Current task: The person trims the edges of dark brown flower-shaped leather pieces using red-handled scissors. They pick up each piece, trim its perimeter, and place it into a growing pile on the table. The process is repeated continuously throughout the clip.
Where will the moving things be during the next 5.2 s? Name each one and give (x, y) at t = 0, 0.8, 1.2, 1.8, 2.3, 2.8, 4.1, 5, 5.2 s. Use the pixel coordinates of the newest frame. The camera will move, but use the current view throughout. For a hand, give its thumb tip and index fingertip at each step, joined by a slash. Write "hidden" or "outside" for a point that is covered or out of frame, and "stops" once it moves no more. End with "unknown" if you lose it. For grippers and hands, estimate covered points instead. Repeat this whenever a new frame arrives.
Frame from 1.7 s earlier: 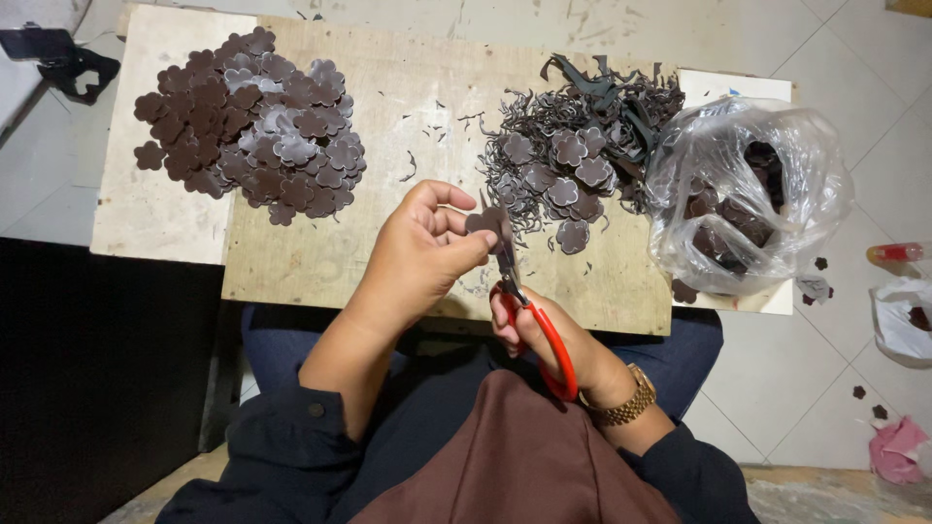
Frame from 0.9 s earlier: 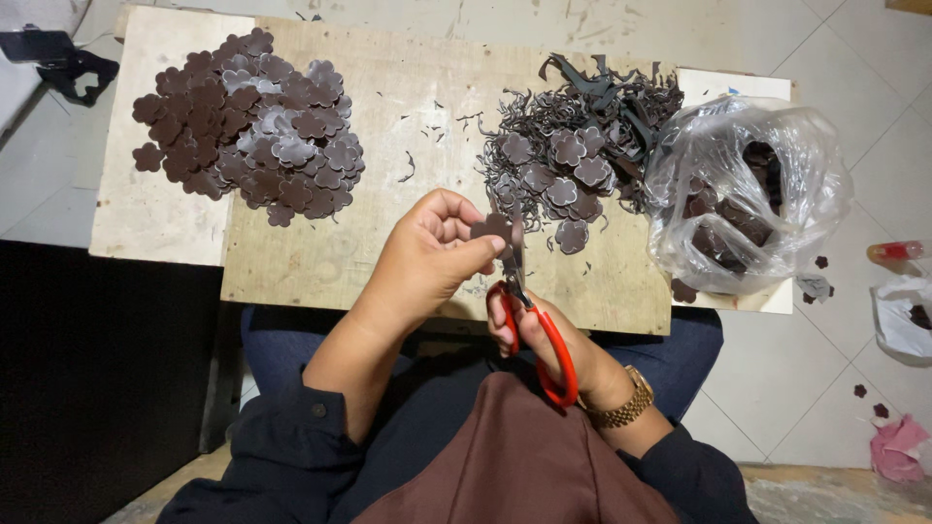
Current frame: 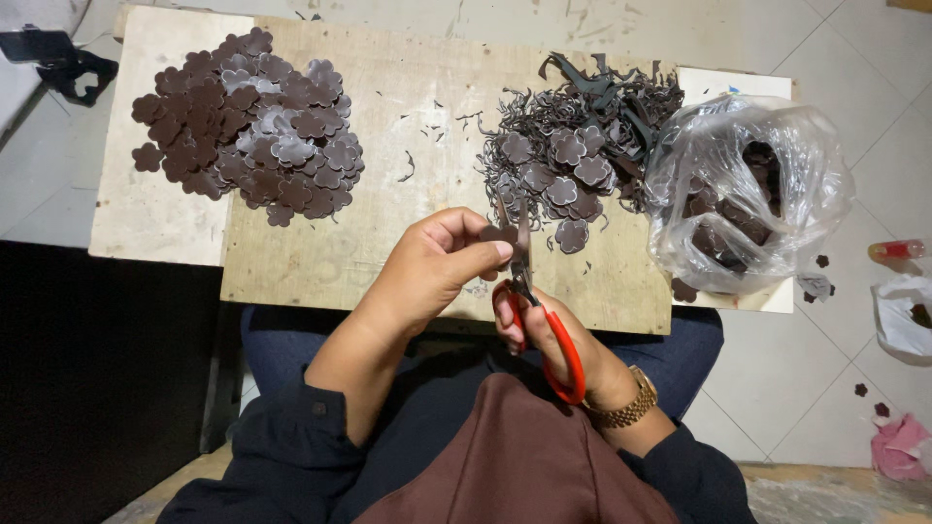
red-handled scissors: (527, 297) (532, 305) (535, 304) (537, 303) (584, 280) (665, 284) (663, 232) (654, 233) (654, 233)
brown leather flower piece: (499, 239) (510, 248) (509, 247) (507, 253) (525, 258) hidden hidden hidden hidden
left hand: (503, 246)/(497, 248) (515, 256)/(505, 258) (513, 253)/(511, 248) (500, 245)/(503, 245) (514, 260)/(521, 242) (446, 197)/(430, 187) (618, 204)/(613, 182) (609, 196)/(605, 182) (606, 204)/(599, 184)
right hand: (534, 309)/(503, 323) (530, 312)/(506, 324) (541, 312)/(514, 330) (545, 314)/(524, 333) (585, 287)/(569, 301) (662, 277)/(646, 290) (646, 224)/(641, 239) (639, 223)/(631, 240) (637, 225)/(630, 239)

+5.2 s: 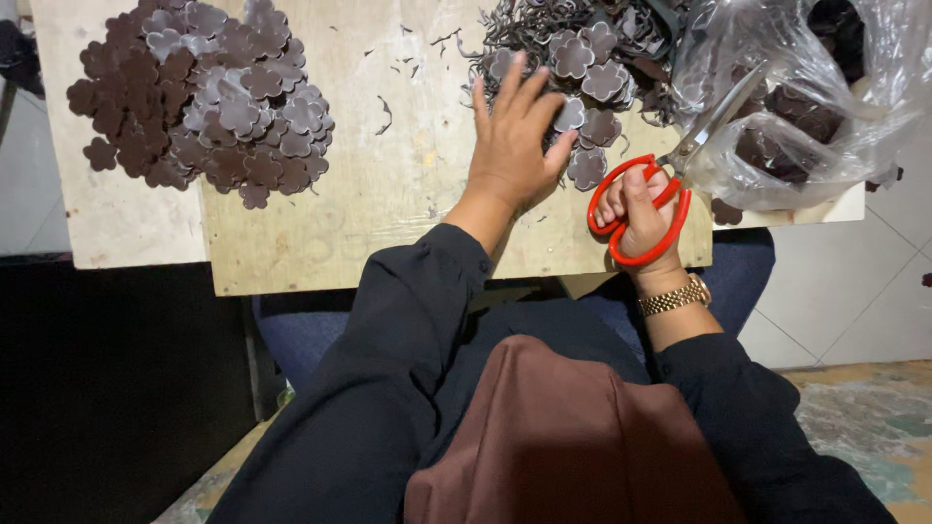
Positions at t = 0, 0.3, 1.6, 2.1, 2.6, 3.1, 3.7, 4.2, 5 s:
red-handled scissors: (664, 170) (664, 167) (648, 153) (636, 156) (628, 155) (629, 158) stops
brown leather flower piece: hidden hidden (520, 92) (471, 128) (472, 125) (478, 135) stops
left hand: (580, 130)/(564, 96) (579, 126)/(562, 85) (527, 125)/(514, 83) (460, 146)/(503, 118) (461, 132)/(503, 115) (454, 118)/(505, 110) (442, 116)/(504, 113) (436, 115)/(502, 110) (452, 119)/(508, 112)
right hand: (634, 161)/(625, 184) (634, 161)/(626, 183) (617, 155)/(612, 179) (609, 155)/(606, 181) stops

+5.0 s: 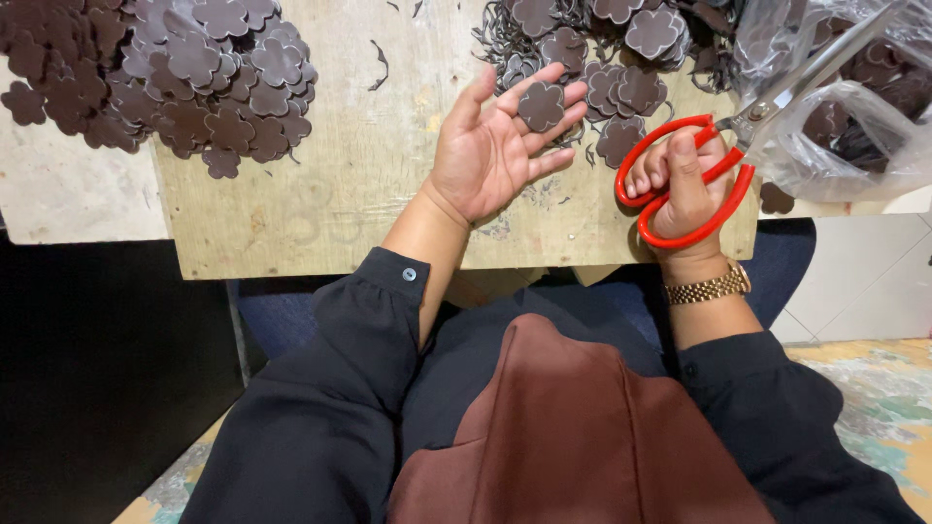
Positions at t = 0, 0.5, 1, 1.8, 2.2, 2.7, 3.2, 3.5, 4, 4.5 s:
red-handled scissors: (727, 134) (726, 136) (735, 148) (620, 245) (616, 258) (614, 252) (622, 263) (631, 271) (626, 269) (626, 264)
brown leather flower piece: (542, 106) (542, 117) (564, 127) (566, 145) (595, 161) (579, 153) (588, 160) (596, 167) (600, 163) (591, 171)
left hand: (487, 73)/(559, 65) (529, 118)/(554, 71) (552, 131)/(564, 89) (547, 149)/(544, 119) (583, 172)/(567, 145) (575, 165)/(561, 131) (583, 168)/(567, 138) (593, 175)/(572, 144) (595, 176)/(573, 150) (598, 185)/(577, 156)
right hand: (687, 132)/(673, 155) (685, 134)/(672, 157) (694, 148)/(683, 170) (567, 288)/(577, 261) (570, 301)/(574, 275) (627, 297)/(574, 260) (648, 318)/(577, 268) (666, 325)/(574, 274) (646, 326)/(568, 265) (653, 314)/(563, 264)

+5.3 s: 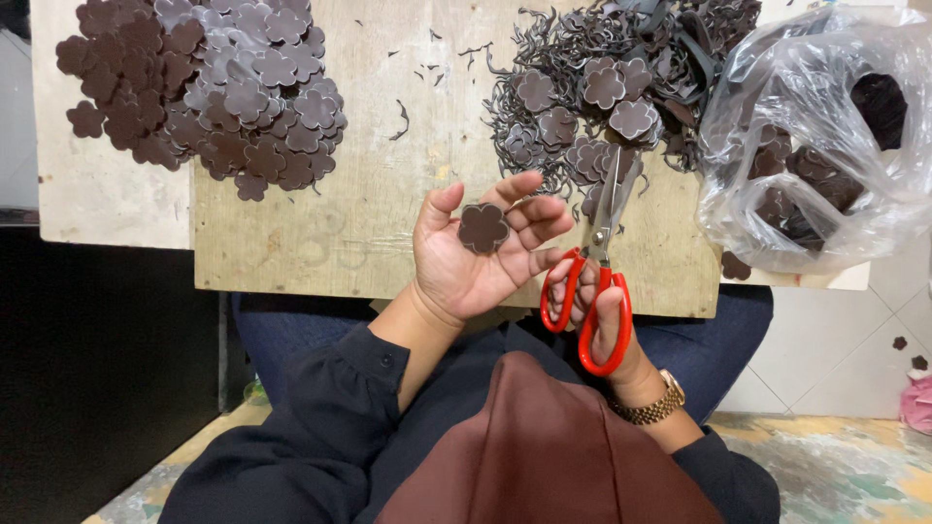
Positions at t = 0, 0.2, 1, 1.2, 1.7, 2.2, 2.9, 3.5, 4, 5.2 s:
brown leather flower piece: (482, 227) (481, 226) (513, 230) (519, 236) (527, 245) (511, 246) (467, 265) (468, 262) (476, 248) (513, 241)
left hand: (452, 181)/(531, 178) (449, 187)/(537, 151) (474, 186)/(547, 155) (491, 210)/(559, 166) (526, 205)/(550, 175) (512, 194)/(533, 196) (423, 164)/(565, 181) (422, 166)/(560, 176) (442, 175)/(525, 184) (514, 226)/(534, 228)
right hand: (624, 291)/(556, 276) (632, 283)/(556, 272) (638, 277)/(564, 276) (637, 276)/(564, 275) (634, 271)/(566, 274) (631, 269)/(569, 275) (623, 269)/(564, 280) (613, 267)/(557, 258) (602, 266)/(564, 276) (615, 263)/(568, 279)

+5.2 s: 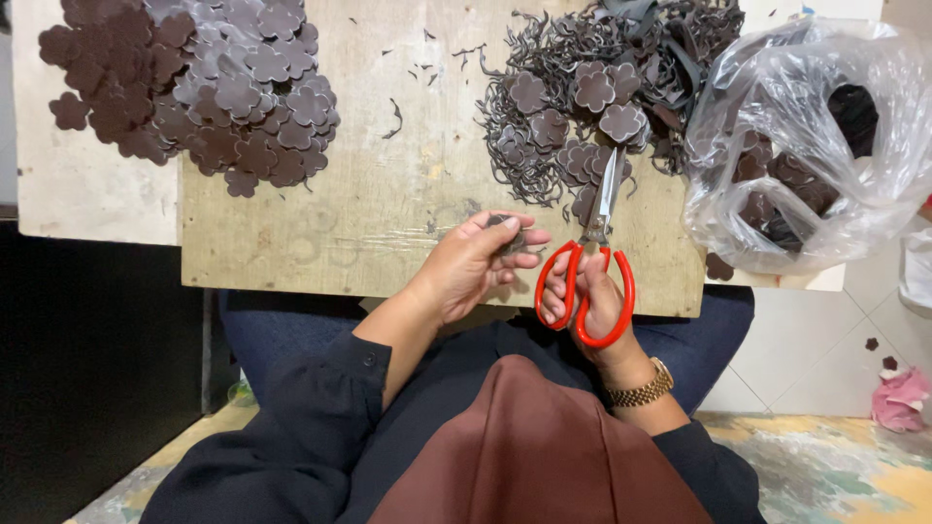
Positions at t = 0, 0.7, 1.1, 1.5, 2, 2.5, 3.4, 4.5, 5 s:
red-handled scissors: (593, 243) (570, 307) (557, 304) (561, 306) (559, 305) (559, 306) (554, 307) (547, 309) (542, 307)
brown leather flower piece: (505, 236) (538, 238) (530, 237) (530, 240) (530, 240) (530, 241) (525, 240) (514, 236) (511, 233)
left hand: (506, 221)/(526, 223) (529, 246)/(528, 240) (527, 243)/(517, 240) (528, 244)/(518, 247) (529, 245)/(519, 247) (534, 249)/(520, 249) (532, 248)/(515, 248) (520, 244)/(507, 240) (516, 243)/(505, 238)
right hand: (604, 257)/(559, 273) (563, 362)/(533, 326) (573, 360)/(527, 318) (584, 355)/(528, 320) (581, 349)/(534, 332) (571, 334)/(540, 333) (560, 327)/(540, 340) (545, 331)/(537, 341) (539, 325)/(533, 339)

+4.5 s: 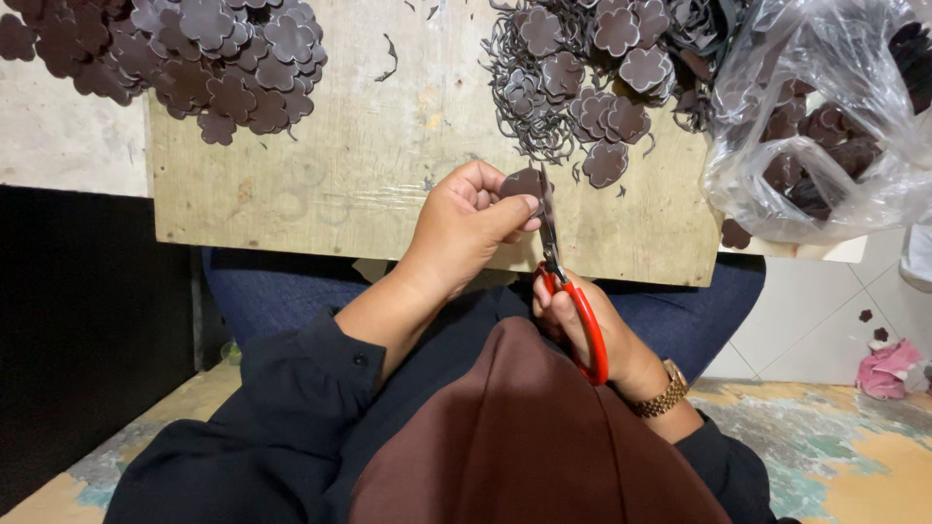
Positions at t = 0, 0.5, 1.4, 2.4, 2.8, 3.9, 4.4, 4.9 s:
red-handled scissors: (556, 274) (551, 271) (547, 270) (550, 267) (546, 267) (558, 287) (587, 299) (585, 315)
brown leather flower piece: (523, 191) (519, 188) (518, 195) (518, 192) (516, 193) (520, 205) (545, 205) (549, 217)
left hand: (529, 200)/(515, 196) (525, 199)/(512, 193) (520, 205)/(507, 199) (521, 201)/(509, 196) (518, 202)/(507, 196) (526, 221)/(510, 211) (551, 220)/(536, 210) (558, 232)/(545, 231)
right hand: (555, 298)/(544, 308) (547, 291)/(538, 305) (550, 288)/(539, 303) (559, 279)/(537, 301) (555, 278)/(533, 299) (573, 333)/(531, 311) (620, 382)/(539, 315) (626, 392)/(531, 341)

